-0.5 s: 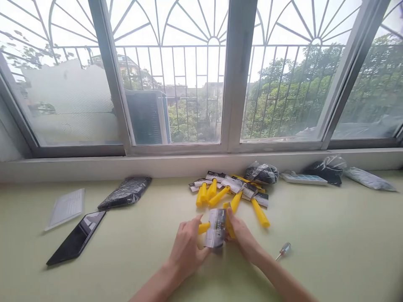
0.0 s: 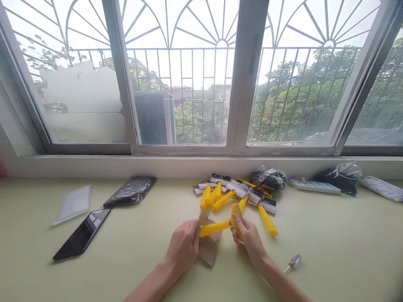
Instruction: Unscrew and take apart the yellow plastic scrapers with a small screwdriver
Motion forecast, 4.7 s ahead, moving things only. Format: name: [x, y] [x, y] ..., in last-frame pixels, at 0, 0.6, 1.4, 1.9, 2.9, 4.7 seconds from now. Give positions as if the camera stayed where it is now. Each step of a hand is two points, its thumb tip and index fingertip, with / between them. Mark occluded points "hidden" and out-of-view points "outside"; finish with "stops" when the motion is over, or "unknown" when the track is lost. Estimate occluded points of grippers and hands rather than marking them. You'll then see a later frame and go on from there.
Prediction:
yellow plastic scraper: [222, 226] [221, 226] [222, 226] [218, 227] [202, 243] [197, 236]
black and white cardboard sleeve: [209, 242] [203, 228] [159, 193] [160, 188] stops
left hand: [196, 227]/[199, 231] [189, 234]/[195, 215] [163, 198]/[159, 188] [175, 215]/[169, 204] [184, 225]/[174, 208] unknown
right hand: [233, 213]/[231, 225] [228, 220]/[230, 231] [230, 218]/[235, 231] [225, 222]/[230, 222] [221, 224]/[226, 217] [205, 250]/[220, 214]

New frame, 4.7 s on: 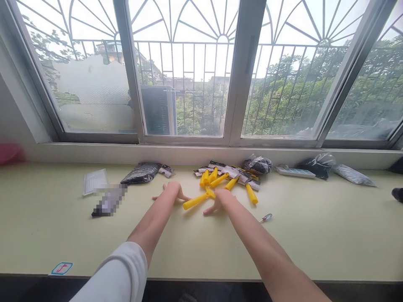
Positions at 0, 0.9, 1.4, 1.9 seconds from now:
yellow plastic scraper: [200, 200] [200, 200] [200, 194] [195, 209]
small clear-handled screwdriver: [264, 219] [264, 219] [266, 218] [232, 185]
right hand: [203, 211]/[216, 190] [212, 212]/[219, 183] [267, 220]/[266, 226] [232, 179]/[231, 183]

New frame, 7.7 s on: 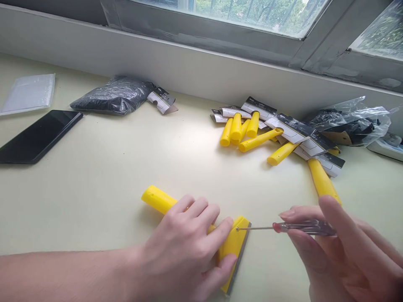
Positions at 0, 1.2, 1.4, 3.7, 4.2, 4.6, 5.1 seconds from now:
yellow plastic scraper: [205, 229] [203, 230] [203, 230] hidden hidden [159, 219] [158, 214]
small clear-handled screwdriver: hidden [285, 240] [282, 235] [218, 217] [216, 209] [211, 212] [216, 229]
left hand: [234, 256]/[230, 231] [233, 255]/[230, 230] [233, 256]/[232, 228] [247, 217]/[258, 193] [239, 213]/[236, 197] [243, 232]/[247, 205] [239, 220]/[249, 217]

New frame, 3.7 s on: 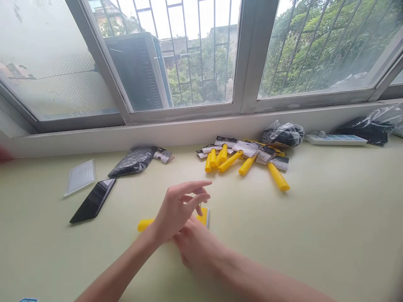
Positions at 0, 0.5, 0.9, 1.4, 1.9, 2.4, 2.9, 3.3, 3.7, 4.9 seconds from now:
yellow plastic scraper: hidden hidden [178, 224] [178, 224] [179, 226] [177, 229] [181, 229] [174, 198] [169, 191] [166, 198]
small clear-handled screwdriver: [199, 200] [199, 198] [198, 201] [200, 205] [186, 193] [194, 194] [226, 176] [229, 178] [228, 181] [220, 185]
left hand: [209, 195]/[213, 186] [208, 197]/[206, 191] [212, 205]/[212, 193] [203, 195]/[215, 199] [183, 178]/[188, 185] [191, 178]/[196, 181] [197, 227]/[197, 208] [181, 193]/[181, 202] [179, 191]/[175, 198] [173, 194]/[177, 183]

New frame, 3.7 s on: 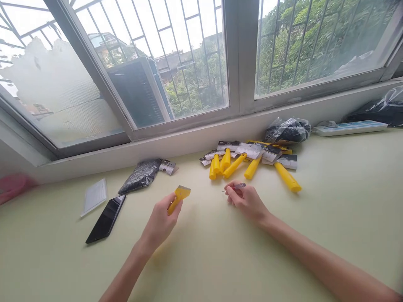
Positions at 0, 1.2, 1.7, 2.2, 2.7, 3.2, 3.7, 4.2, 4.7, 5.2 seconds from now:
yellow plastic scraper: [174, 204] [173, 211] [179, 213] [181, 214] [183, 216] [184, 215] [187, 217] [185, 213] [183, 213] [176, 212]
small clear-handled screwdriver: [234, 188] [226, 192] [218, 204] [215, 207] [215, 208] [214, 211] [214, 213] [213, 213] [211, 218] [208, 234]
left hand: [184, 203]/[182, 211] [179, 206]/[183, 194] [189, 210]/[183, 219] [191, 211]/[186, 219] [193, 212]/[197, 211] [194, 212]/[198, 201] [197, 212]/[200, 205] [196, 210]/[195, 216] [193, 210]/[195, 209] [187, 206]/[183, 212]
right hand: [226, 187]/[227, 193] [226, 194]/[222, 194] [218, 205]/[211, 207] [213, 208]/[206, 211] [214, 209]/[207, 211] [214, 212]/[206, 216] [213, 215]/[205, 219] [213, 213]/[207, 218] [214, 222]/[207, 227] [210, 233]/[199, 237]

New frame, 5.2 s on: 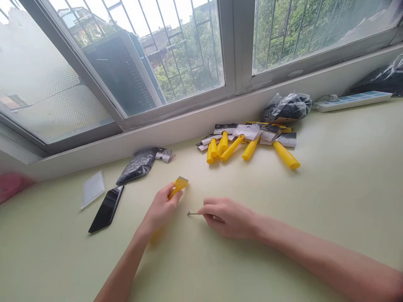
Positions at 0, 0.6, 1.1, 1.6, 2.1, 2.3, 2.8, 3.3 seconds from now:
yellow plastic scraper: [173, 197] [167, 196] [165, 196] stops
small clear-handled screwdriver: [207, 216] [210, 192] [209, 186] [210, 182] [206, 172] [203, 173] [185, 170] [194, 183]
tiny metal screw: [189, 214] [193, 198] [198, 180] hidden hidden hidden hidden hidden
left hand: [184, 191]/[181, 197] [177, 190]/[172, 197] [174, 190]/[171, 197] [172, 192]/[168, 199] [173, 190]/[170, 196] [173, 190]/[172, 196] [172, 191]/[172, 196] [169, 191]/[172, 196]
right hand: [208, 215]/[197, 219] [210, 192]/[205, 197] [211, 186]/[205, 188] [210, 180]/[206, 183] [207, 173]/[202, 175] [200, 172]/[197, 177] [180, 168]/[183, 173] [191, 175]/[197, 184]

